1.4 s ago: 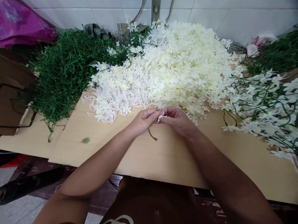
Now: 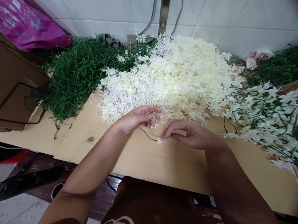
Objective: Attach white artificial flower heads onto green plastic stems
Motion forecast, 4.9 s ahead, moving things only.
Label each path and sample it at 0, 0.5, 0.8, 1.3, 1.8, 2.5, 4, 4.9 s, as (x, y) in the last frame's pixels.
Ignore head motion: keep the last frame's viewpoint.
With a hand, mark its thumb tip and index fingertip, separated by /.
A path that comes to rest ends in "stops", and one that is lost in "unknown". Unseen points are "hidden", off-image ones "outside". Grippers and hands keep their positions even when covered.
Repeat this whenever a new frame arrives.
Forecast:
green plastic stem: (144, 128) (136, 124) (135, 127) (144, 130) stops
white flower head: (160, 141) (130, 144) (139, 148) (148, 146) stops
white flower head: hidden hidden hidden (165, 112) (162, 113) (158, 114) (165, 114) (161, 116)
left hand: (158, 115)/(161, 112) (154, 115)/(156, 121) (153, 116)/(150, 125) (161, 120)/(162, 118) (166, 116)/(163, 112) (163, 113)/(159, 113) (164, 117)/(159, 113) (155, 110)/(158, 112)
right hand: (168, 133)/(166, 138) (157, 120)/(155, 121) (149, 124)/(147, 123) (166, 114)/(166, 114) (162, 115)/(164, 117) (163, 118)/(161, 117) (163, 117)/(165, 118) (162, 120)/(165, 121)

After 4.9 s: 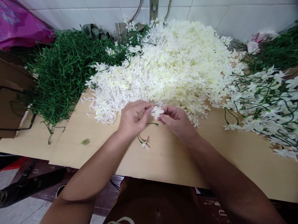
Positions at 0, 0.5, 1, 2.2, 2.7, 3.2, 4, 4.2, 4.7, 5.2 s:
white flower head: (157, 112) (161, 113) (148, 107) (148, 106) (150, 106) (166, 123) (162, 117) stops
white plastic stamen: hidden hidden hidden (181, 91) (195, 91) (168, 112) (166, 115) (164, 115) stops
left hand: (150, 107)/(154, 108) (156, 116)/(164, 112) (149, 105)/(151, 103) (149, 105)/(148, 104) (150, 106)/(150, 105) (172, 121)/(166, 120) (169, 118)/(161, 117) (169, 117)/(161, 116) (163, 114)/(163, 116) (159, 116)/(163, 111)
right hand: (159, 116)/(161, 117) (160, 114)/(162, 116) (152, 110)/(151, 107) (177, 91)/(174, 88) (196, 83)/(194, 78) (171, 105)/(169, 101) (162, 115)/(163, 111) (161, 116)/(165, 115) (166, 115)/(167, 117) (167, 116)/(166, 120)

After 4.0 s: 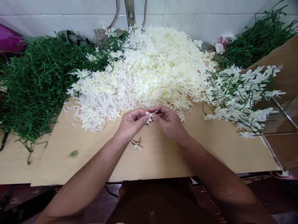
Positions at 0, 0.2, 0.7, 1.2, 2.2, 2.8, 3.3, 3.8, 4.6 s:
green plastic stem: (134, 141) (134, 141) (134, 141) (134, 141) (134, 141) (134, 141) (134, 141) (134, 134) (138, 127)
white flower head: (138, 146) (138, 146) (138, 146) (138, 146) (138, 146) (138, 146) (138, 146) (138, 146) (134, 141)
white flower head: (149, 117) (149, 117) (148, 116) (150, 115) (150, 116) (151, 115) (153, 114) (155, 116) (154, 118)
left hand: (155, 117)/(149, 117) (156, 115)/(149, 116) (151, 114)/(151, 115) (148, 117)/(151, 111) (146, 118)/(151, 109) (150, 118)/(153, 109) (153, 116)/(151, 116) (143, 124)/(143, 123) (145, 118)/(145, 120)
right hand: (149, 115)/(150, 111) (149, 115)/(153, 115) (153, 115)/(154, 116) (155, 115)/(154, 119) (154, 116)/(154, 119) (149, 116)/(155, 110) (149, 117)/(157, 115) (155, 117)/(158, 116) (153, 119)/(156, 118)

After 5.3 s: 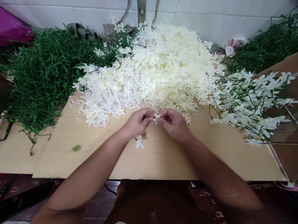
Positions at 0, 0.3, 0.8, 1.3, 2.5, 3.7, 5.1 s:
left hand: (152, 118)/(152, 120) (152, 118)/(151, 120) (154, 116)/(153, 123) (156, 118)/(150, 125) (159, 116)/(154, 126) (160, 116)/(156, 127) (159, 115)/(158, 119)
right hand: (154, 120)/(160, 120) (153, 121)/(158, 119) (155, 120)/(159, 117) (153, 122)/(158, 120) (158, 119)/(158, 118) (156, 121)/(160, 121) outside

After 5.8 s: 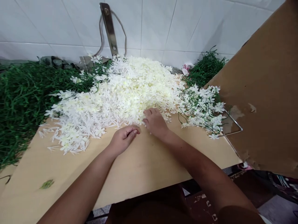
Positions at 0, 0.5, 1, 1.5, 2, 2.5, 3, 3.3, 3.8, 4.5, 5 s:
white plastic stamen: hidden hidden hidden (128, 111) (128, 124) (134, 124) (132, 126) (133, 128) (134, 125) stops
white flower head: hidden hidden hidden hidden hidden hidden hidden (117, 110) (115, 117) (127, 120) (131, 122)
left hand: (137, 131)/(138, 135) (135, 131)/(139, 133) (135, 134)/(134, 140) (135, 130)/(138, 129) (130, 123)/(129, 123) (116, 120)/(117, 113) (124, 113)/(126, 112) (115, 113)/(117, 109) (116, 117)/(116, 112) (128, 121)/(124, 124) (135, 124)/(133, 127)
right hand: (145, 119)/(143, 114) (144, 102)/(144, 100) (114, 116)/(109, 118) (125, 115)/(125, 110) (129, 125)/(132, 127) (134, 123)/(133, 122) (134, 127)/(130, 127) (137, 128)/(135, 130) (137, 121)/(135, 124) (134, 122)/(135, 121) (135, 123)/(137, 124)

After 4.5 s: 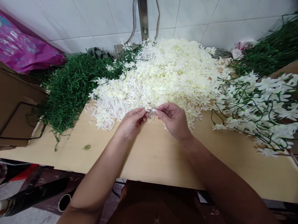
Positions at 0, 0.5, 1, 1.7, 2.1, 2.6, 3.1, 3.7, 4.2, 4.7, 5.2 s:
white plastic stamen: (154, 113) (155, 113) (155, 114) (154, 113) (155, 113) (155, 115) (155, 115) (154, 116) (152, 118) (151, 115) (149, 118)
white flower head: (148, 108) (152, 111) (154, 113) (152, 112) (153, 112) (153, 114) (154, 114) (152, 114) (152, 114) (150, 112) (148, 111)
left hand: (149, 110)/(145, 112) (156, 114)/(154, 116) (153, 115)/(155, 120) (153, 113)/(150, 122) (155, 115)/(148, 123) (155, 116)/(150, 124) (156, 114)/(152, 114) (155, 113)/(151, 113) (153, 113)/(149, 113) (151, 109)/(146, 110) (150, 110)/(145, 110)
right hand: (155, 111)/(157, 111) (157, 114)/(158, 115) (159, 114)/(159, 116) (156, 114)/(159, 115) (158, 115)/(159, 117) (160, 116)/(161, 118) (157, 115)/(163, 115) (156, 115)/(163, 114) (155, 115)/(162, 115) (154, 116)/(154, 111) (154, 118)/(148, 117)

